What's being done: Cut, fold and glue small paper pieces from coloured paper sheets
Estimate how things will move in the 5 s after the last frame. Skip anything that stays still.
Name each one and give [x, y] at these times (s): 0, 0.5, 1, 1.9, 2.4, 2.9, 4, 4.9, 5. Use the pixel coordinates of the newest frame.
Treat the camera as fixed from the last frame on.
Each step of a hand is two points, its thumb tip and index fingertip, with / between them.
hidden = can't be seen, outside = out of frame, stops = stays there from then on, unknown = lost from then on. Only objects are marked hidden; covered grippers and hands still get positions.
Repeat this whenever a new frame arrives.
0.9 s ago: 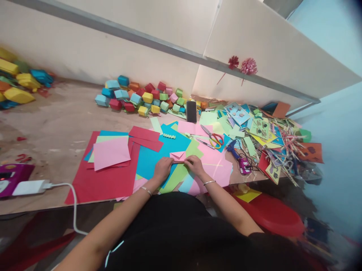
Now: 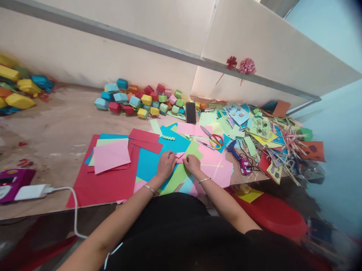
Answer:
small pink folded paper: [179, 158] [179, 157] [180, 158] [178, 158] [178, 160] [177, 160] [172, 156] [173, 167] [174, 169]
left hand: [175, 159]/[176, 155] [176, 162]/[177, 161] [177, 159]/[176, 161] [173, 160]/[171, 154] [173, 161]/[174, 157] [173, 160]/[172, 161] [176, 157]/[175, 149] [172, 172]/[180, 165] [175, 172]/[180, 169]
right hand: [184, 158]/[186, 162] [183, 158]/[186, 162] [185, 159]/[185, 161] [183, 159]/[185, 154] [183, 159]/[184, 155] [182, 160]/[184, 161] [179, 160]/[178, 157] [175, 170]/[174, 171] [176, 171]/[175, 172]

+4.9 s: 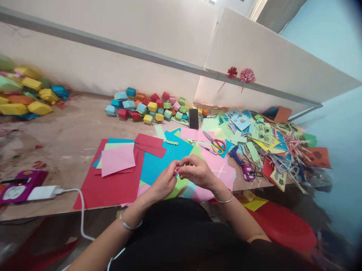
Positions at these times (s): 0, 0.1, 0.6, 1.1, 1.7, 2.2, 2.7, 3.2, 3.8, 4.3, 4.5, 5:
small pink folded paper: [177, 171] [178, 172] [184, 174] [183, 175] [183, 177] [184, 176] [179, 183] [177, 188] [177, 183] [180, 178] [181, 176] [182, 157]
left hand: [175, 176]/[183, 169] [179, 176]/[183, 173] [181, 179]/[188, 177] [178, 181]/[188, 175] [179, 180]/[180, 180] [177, 179]/[180, 180] [179, 181]/[180, 185] [179, 180]/[179, 182] [173, 176]/[175, 178] [179, 175]/[182, 179] [181, 174]/[180, 173] [172, 166]/[173, 173]
right hand: [179, 173]/[177, 174] [180, 174]/[178, 175] [189, 169]/[191, 174] [188, 170]/[193, 176] [188, 172]/[189, 166] [182, 175]/[183, 169] [178, 182]/[184, 183] [181, 183]/[184, 183] [181, 178]/[179, 181] [181, 176]/[180, 181] [184, 172]/[183, 177] [194, 171]/[189, 167]

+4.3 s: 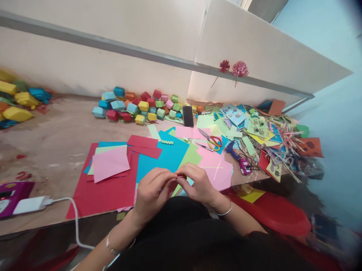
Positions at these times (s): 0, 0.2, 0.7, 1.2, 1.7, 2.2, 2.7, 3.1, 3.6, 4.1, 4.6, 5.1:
small pink folded paper: [175, 179] [176, 177] [176, 158] [169, 166] [173, 174] [177, 179] [177, 180] [178, 182] [178, 182] [177, 182] [177, 179] [178, 177]
left hand: [174, 176]/[177, 181] [176, 175]/[175, 174] [165, 168]/[167, 174] [170, 172]/[176, 165] [172, 177]/[181, 174] [169, 185]/[182, 178] [166, 186]/[182, 179] [169, 186]/[182, 185] [171, 187]/[183, 184] [170, 188]/[177, 193] [172, 182]/[179, 188] [173, 181]/[177, 185]
right hand: [176, 177]/[175, 183] [179, 173]/[179, 178] [189, 171]/[183, 168] [179, 173]/[173, 169] [176, 173]/[173, 172] [180, 171]/[175, 173] [181, 176]/[180, 183] [179, 176]/[183, 183] [182, 176]/[183, 183] [182, 175]/[184, 183] [174, 185]/[177, 180] [182, 168]/[182, 175]

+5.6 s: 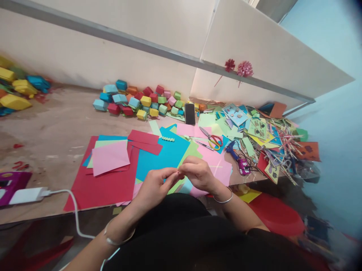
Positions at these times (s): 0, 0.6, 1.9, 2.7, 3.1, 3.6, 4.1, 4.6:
small pink folded paper: [180, 174] [176, 166] [171, 179] [170, 170] [167, 171] [166, 167] [168, 173] [167, 175]
left hand: [180, 173]/[184, 179] [174, 167]/[177, 173] [168, 175]/[169, 179] [164, 168]/[165, 167] [165, 166]/[166, 165] [169, 168]/[167, 160] [168, 167]/[168, 165] [169, 169]/[167, 168]
right hand: [182, 169]/[179, 177] [174, 165]/[182, 169] [172, 180]/[176, 185] [177, 167]/[175, 170] [169, 174]/[168, 168] [169, 173]/[169, 168] [171, 172]/[172, 163] [167, 177]/[167, 161]

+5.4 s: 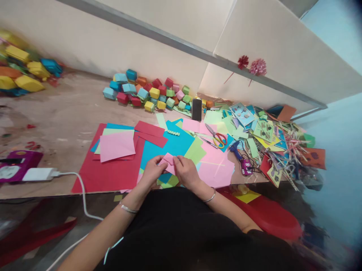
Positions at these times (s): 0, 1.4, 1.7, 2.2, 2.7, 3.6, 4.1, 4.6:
small pink folded paper: [168, 163] [173, 169] [173, 169] [171, 167] [173, 167] [172, 164] [173, 164] [172, 159]
left hand: [169, 164]/[169, 159] [171, 167]/[170, 158] [172, 165]/[170, 160] [169, 160]/[167, 158] [167, 167]/[172, 157] [171, 162]/[169, 158] [170, 165]/[170, 160] [170, 160]/[163, 153]
right hand: [176, 164]/[172, 158] [176, 168]/[177, 166] [177, 163]/[178, 163] [180, 162]/[177, 160] [184, 163]/[179, 164] [178, 160]/[175, 158] [181, 166]/[176, 160] [184, 161]/[174, 163]

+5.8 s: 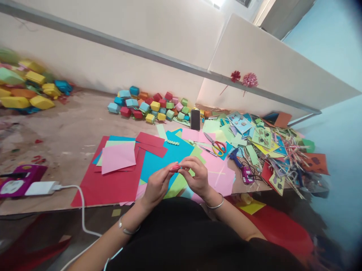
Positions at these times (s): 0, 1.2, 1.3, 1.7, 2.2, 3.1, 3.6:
small pink folded paper: [175, 168] [177, 172] [179, 173] [179, 175] [176, 155] [176, 167] [178, 171]
left hand: [174, 171]/[179, 166] [176, 171]/[177, 174] [177, 172]/[177, 175] [179, 174]/[176, 181] unknown
right hand: [180, 168]/[177, 166] [178, 169]/[180, 173] [180, 168]/[181, 175] [180, 171]/[180, 175] [188, 165]/[183, 167] [180, 165]/[176, 166] [181, 168]/[185, 171]

